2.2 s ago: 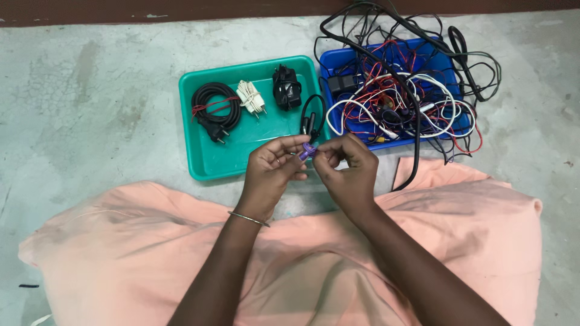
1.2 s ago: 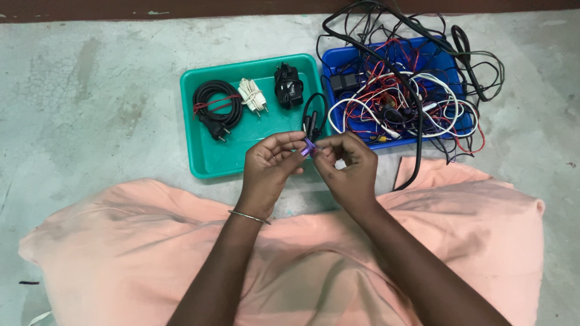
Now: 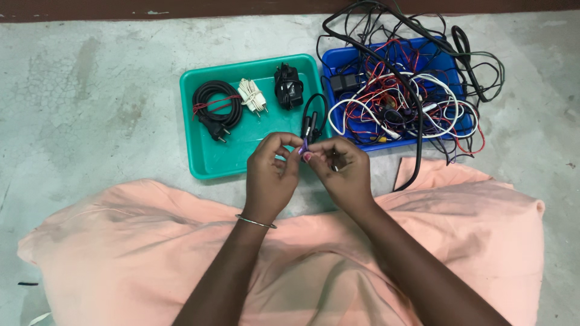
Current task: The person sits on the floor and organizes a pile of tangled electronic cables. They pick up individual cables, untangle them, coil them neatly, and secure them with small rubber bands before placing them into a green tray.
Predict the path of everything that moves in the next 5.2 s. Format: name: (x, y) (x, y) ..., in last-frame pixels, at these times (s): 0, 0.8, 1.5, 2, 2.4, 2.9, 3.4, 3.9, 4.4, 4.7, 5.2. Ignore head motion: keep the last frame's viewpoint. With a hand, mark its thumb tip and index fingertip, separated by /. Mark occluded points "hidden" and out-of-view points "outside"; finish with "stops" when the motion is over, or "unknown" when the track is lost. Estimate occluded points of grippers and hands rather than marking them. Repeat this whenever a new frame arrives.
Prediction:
thin purple audio cable: (305, 147) (301, 151) (308, 148) (310, 149) (306, 150) (302, 158) (299, 160) (304, 154) (313, 146) (311, 148) (302, 159)
left hand: (300, 151)/(300, 142) (298, 152)/(295, 140) (302, 150)/(306, 141) (302, 152)/(305, 147) (299, 148)/(300, 147) (289, 146)/(289, 147) (288, 141)/(288, 141) (283, 140)/(286, 142) (302, 153)/(304, 156) (305, 156)/(306, 156) (286, 147)/(286, 150)
right hand: (308, 157)/(311, 151) (310, 157)/(307, 152) (314, 153)/(317, 142) (318, 150)/(316, 140) (311, 156)/(305, 140) (304, 168)/(298, 148) (303, 171)/(298, 151) (309, 153)/(309, 144) (314, 149)/(315, 137) (312, 151)/(310, 145) (307, 155)/(304, 148)

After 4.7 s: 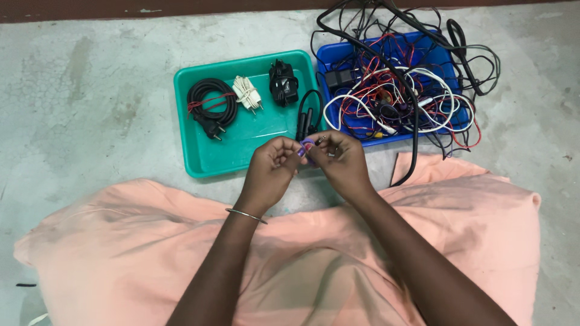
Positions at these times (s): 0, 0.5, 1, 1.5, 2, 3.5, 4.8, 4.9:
thin purple audio cable: (307, 145) (299, 157) (294, 162) (295, 165) (310, 144) (297, 145) stops
left hand: (302, 153)/(303, 153) (283, 145)/(282, 148) (282, 144)/(280, 144) (284, 139)/(280, 141) (303, 153)/(306, 155) (288, 142)/(292, 149) (289, 147)/(293, 143) (289, 150)/(294, 145)
right hand: (308, 148)/(307, 142) (304, 152)/(301, 146) (301, 162)/(293, 151) (300, 158)/(296, 151) (316, 142)/(314, 132) (306, 148)/(305, 140) (306, 151)/(307, 146) (305, 152)/(305, 146)

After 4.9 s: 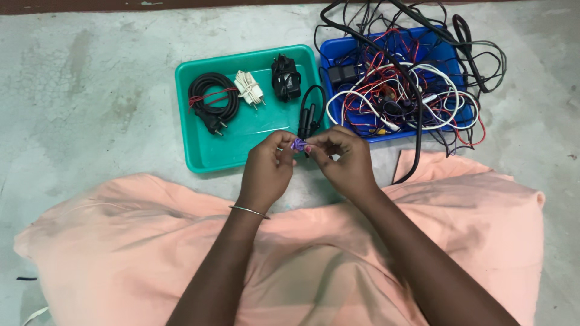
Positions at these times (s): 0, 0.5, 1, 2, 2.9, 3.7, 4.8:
thin purple audio cable: (298, 145) (299, 144) (302, 139) (304, 138) (308, 140) (305, 142) (305, 134)
left hand: (292, 147)/(297, 142) (290, 143)/(297, 140) (297, 143)/(301, 139) (299, 144)/(301, 131) (307, 150)/(307, 138) (305, 148)/(304, 142) (303, 147)/(300, 131)
right hand: (308, 149)/(308, 144) (311, 144)/(311, 135) (321, 135)/(315, 135) (314, 145)/(310, 138) (317, 146)/(319, 139) (312, 146)/(310, 141) (318, 134)/(325, 127)

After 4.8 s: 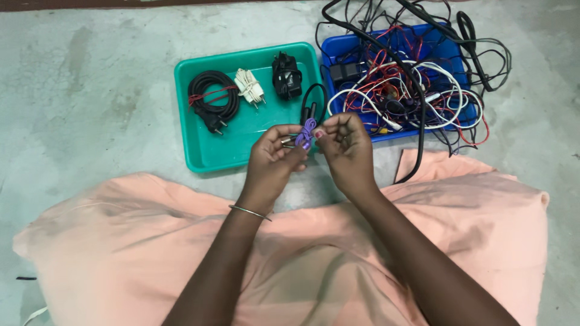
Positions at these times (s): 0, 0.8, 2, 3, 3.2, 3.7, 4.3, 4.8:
thin purple audio cable: (306, 133) (299, 130) (307, 134) (312, 140) (303, 137) (295, 131) (268, 119) (280, 122)
left hand: (304, 146)/(300, 130) (293, 142)/(293, 128) (301, 142)/(302, 133) (308, 152)/(307, 143) (300, 145)/(297, 139) (293, 137)/(289, 130) (268, 132)/(263, 118) (266, 133)/(265, 126)
right hand: (319, 133)/(326, 126) (313, 146)/(310, 140) (312, 145)/(317, 141) (324, 136)/(327, 136) (319, 136)/(326, 135) (324, 126)/(323, 126) (315, 139)/(316, 131) (316, 142)/(316, 138)

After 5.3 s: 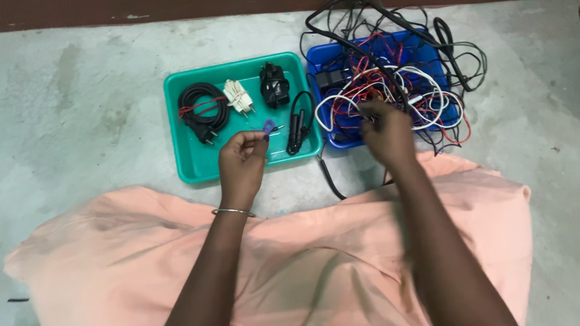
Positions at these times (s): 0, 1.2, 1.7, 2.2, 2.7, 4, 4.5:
white USB cable: (344, 99) (297, 155) (216, 132) (348, 160) (332, 167) (370, 110) (341, 100)
left hand: (265, 140)/(266, 136) (231, 146)/(257, 167) outside/(9, 174) (347, 173)/(339, 161) (325, 162)/(324, 164) (259, 137)/(257, 138) (286, 143)/(292, 152)
right hand: (366, 124)/(362, 105) (333, 131)/(329, 117) (378, 100)/(375, 93) (330, 133)/(324, 106) (318, 149)/(306, 120) (377, 125)/(365, 122) (369, 125)/(356, 125)

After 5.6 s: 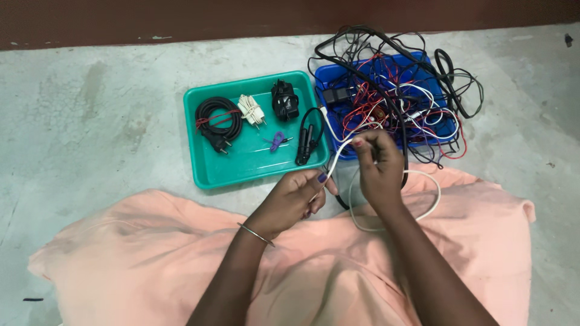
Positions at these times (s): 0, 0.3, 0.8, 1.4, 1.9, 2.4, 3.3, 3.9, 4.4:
white USB cable: (350, 145) (354, 175) (332, 186) (325, 174) (334, 164) (336, 163) (300, 174) (296, 180) (327, 173)
left hand: (321, 174)/(332, 193) (294, 155)/(306, 161) (281, 155)/(286, 144) (294, 157)/(294, 142) (321, 187)/(332, 168) (325, 191)/(338, 172) (294, 157)/(301, 151) (291, 160)/(299, 148) (315, 173)/(318, 177)
right hand: (356, 141)/(356, 145) (315, 176)/(312, 177) (299, 196)/(300, 203) (317, 176)/(318, 179) (331, 163)/(332, 164) (330, 160)/(333, 160) (307, 179)/(304, 177) (298, 191)/(299, 191) (323, 177)/(323, 172)

